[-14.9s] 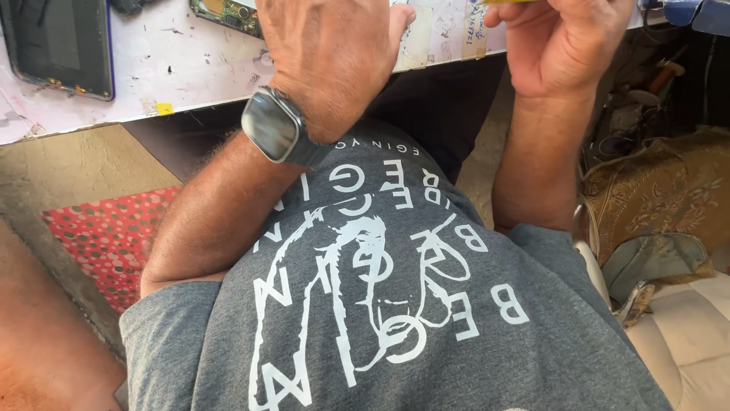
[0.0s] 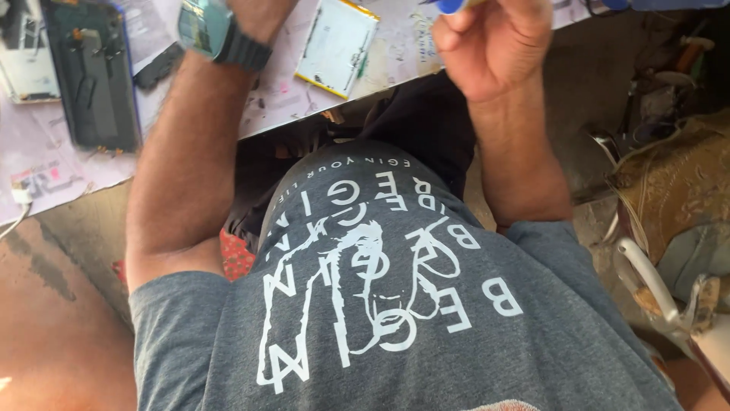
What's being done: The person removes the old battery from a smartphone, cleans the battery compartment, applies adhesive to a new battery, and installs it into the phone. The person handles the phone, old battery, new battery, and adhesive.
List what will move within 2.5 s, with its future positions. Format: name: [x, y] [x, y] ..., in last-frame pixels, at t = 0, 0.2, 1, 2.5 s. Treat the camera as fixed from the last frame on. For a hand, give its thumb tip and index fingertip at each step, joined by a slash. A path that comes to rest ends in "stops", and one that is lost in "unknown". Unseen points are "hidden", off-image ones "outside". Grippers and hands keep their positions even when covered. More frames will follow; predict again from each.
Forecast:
blue and yellow glue tube: [454, 5] [447, 14] [411, 28] [415, 36]
right hand: outside outside [450, 1]/[419, 30] [449, 10]/[431, 18]

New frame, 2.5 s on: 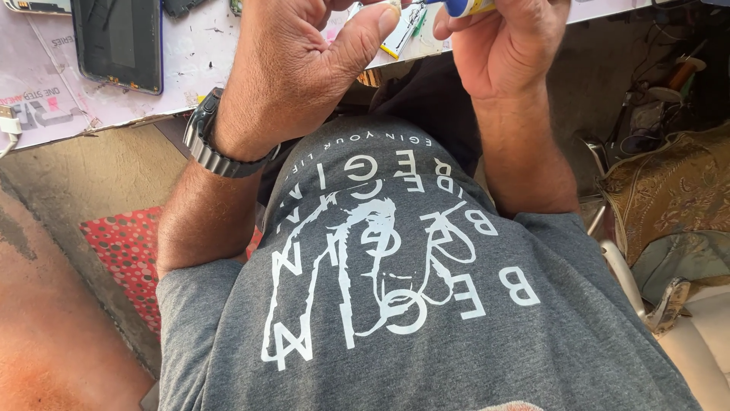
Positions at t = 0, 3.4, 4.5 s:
left hand: [389, 16]/outside [419, 73]/[370, 36] unknown
right hand: outside [466, 80]/[479, 53] [405, 132]/[407, 102]

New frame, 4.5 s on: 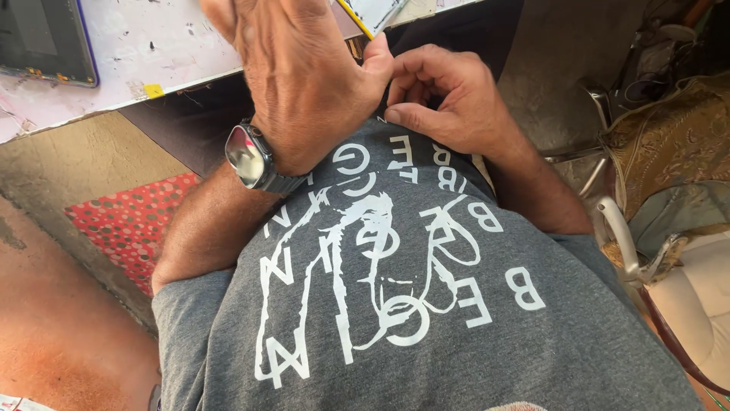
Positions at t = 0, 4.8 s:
silver battery with yellow edges: [372, 11] [310, 16]
right hand: [391, 115]/[391, 80] [349, 35]/outside

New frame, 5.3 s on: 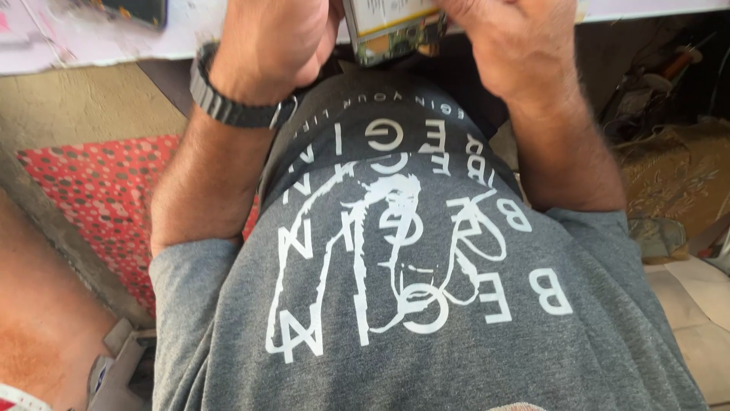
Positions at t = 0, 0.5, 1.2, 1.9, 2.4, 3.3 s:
silver battery with yellow edges: [386, 11] [396, 9] outside outside [393, 2] [401, 15]
opened smartphone body: [395, 32] [397, 34] [401, 21] [403, 19] [395, 26] [395, 31]
right hand: outside outside outside outside [423, 6]/outside outside

